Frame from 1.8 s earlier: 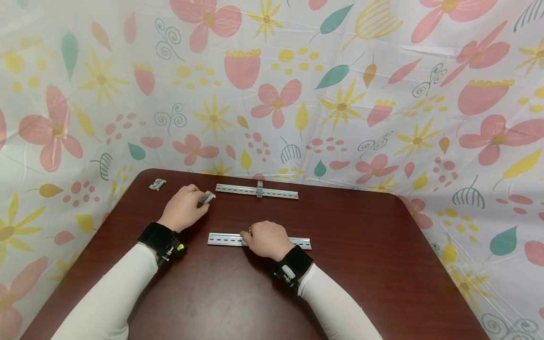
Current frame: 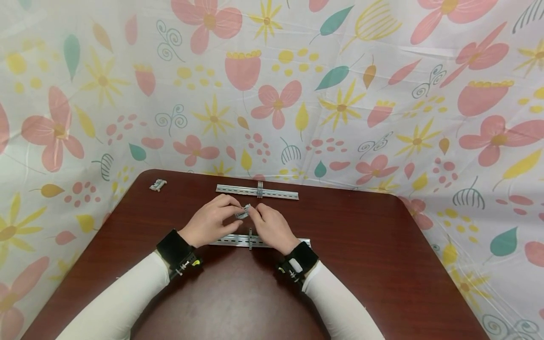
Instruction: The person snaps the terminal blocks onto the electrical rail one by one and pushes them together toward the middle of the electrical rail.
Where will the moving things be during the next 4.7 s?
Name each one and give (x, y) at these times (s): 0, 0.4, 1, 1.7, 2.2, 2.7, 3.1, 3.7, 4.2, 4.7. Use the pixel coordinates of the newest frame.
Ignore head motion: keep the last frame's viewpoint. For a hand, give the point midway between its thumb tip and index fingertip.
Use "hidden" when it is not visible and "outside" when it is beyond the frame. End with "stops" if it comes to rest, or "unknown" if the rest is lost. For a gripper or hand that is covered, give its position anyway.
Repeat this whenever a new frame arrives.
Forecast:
gray terminal block: (244, 212) (244, 211) (245, 211) (244, 207) (246, 201) (248, 203) (249, 204) (250, 205) (253, 206) (256, 209)
left hand: (251, 219) (252, 219) (250, 217) (248, 212) (249, 206) (249, 207) (250, 209) (254, 213) (254, 215) (255, 227)

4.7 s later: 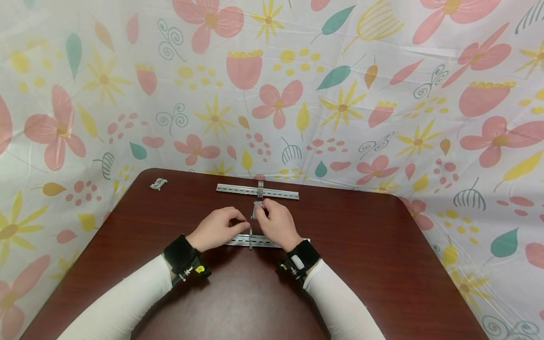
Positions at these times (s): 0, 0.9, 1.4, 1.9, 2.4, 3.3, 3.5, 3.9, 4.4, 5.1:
gray terminal block: (257, 209) (261, 213) (258, 226) (258, 232) (257, 235) (257, 238) stops
left hand: (256, 226) (251, 240) stops
right hand: (270, 212) (272, 217) (271, 225) (270, 230) (268, 234) (266, 239) stops

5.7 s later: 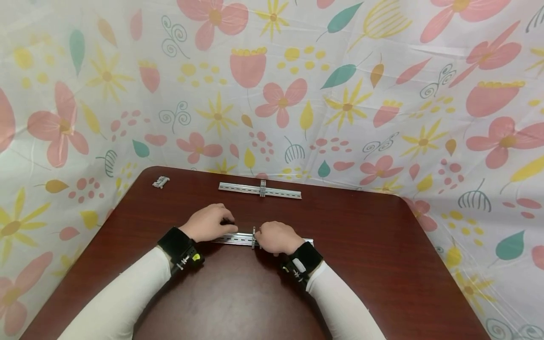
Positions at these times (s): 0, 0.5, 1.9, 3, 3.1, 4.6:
gray terminal block: (161, 182) (161, 182) (163, 181) (168, 190) (167, 190) (197, 193)
left hand: (244, 227) (200, 189) (177, 189) (174, 197) (174, 197) (203, 195)

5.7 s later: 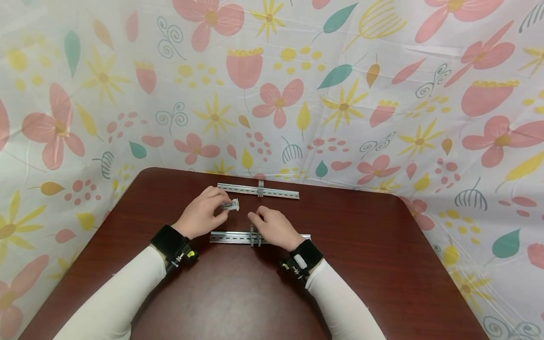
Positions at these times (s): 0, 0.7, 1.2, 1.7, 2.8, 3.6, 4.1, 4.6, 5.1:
gray terminal block: (230, 205) (242, 212) (245, 211) (246, 205) (245, 204) (246, 209) (248, 212) (250, 213) (256, 212)
left hand: (237, 208) (250, 215) (253, 209) (250, 212) (248, 214) (249, 213) (250, 216) (250, 219) (255, 227)
right hand: (262, 220) (259, 219) (259, 216) (261, 211) (259, 210) (261, 209) (261, 213) (261, 214) (268, 212)

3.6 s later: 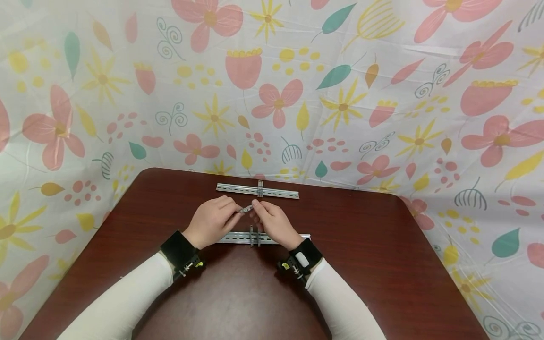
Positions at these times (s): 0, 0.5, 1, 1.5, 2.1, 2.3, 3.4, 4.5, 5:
gray terminal block: (246, 209) (247, 212) (249, 213) (256, 212) (263, 214) (266, 218) (266, 233) stops
left hand: (249, 214) (250, 216) (250, 219) (254, 227) (251, 241) stops
right hand: (260, 209) (260, 213) (260, 214) (268, 212) (276, 212) (279, 214) (275, 230) (274, 234) (275, 235)

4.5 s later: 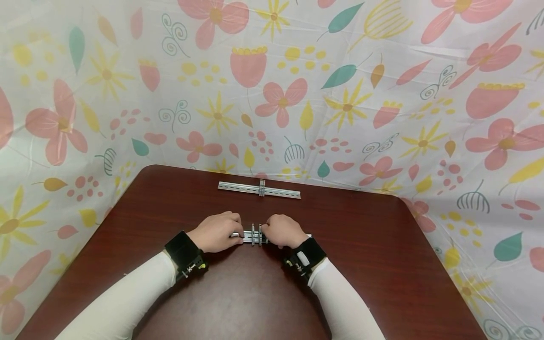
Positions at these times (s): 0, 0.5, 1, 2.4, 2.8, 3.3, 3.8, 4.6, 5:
slotted metal DIN rail: (262, 238) (262, 238) hidden (261, 237) (261, 237) (259, 237) (257, 236) (253, 231) (254, 219)
gray terminal block: (253, 235) (253, 235) (253, 235) (253, 235) (252, 234) (252, 234) (251, 234) (252, 229) (254, 217)
gray terminal block: (260, 235) (260, 235) (260, 235) (260, 235) (260, 235) (255, 234) (254, 234) (254, 229) (256, 217)
gray terminal block: (267, 234) (268, 236) (268, 236) (268, 235) (265, 234) (258, 234) (256, 234) (256, 229) (257, 217)
right hand: (275, 233) (277, 235) (276, 237) (277, 236) (274, 234) (267, 236) (265, 238) (279, 235) (289, 227)

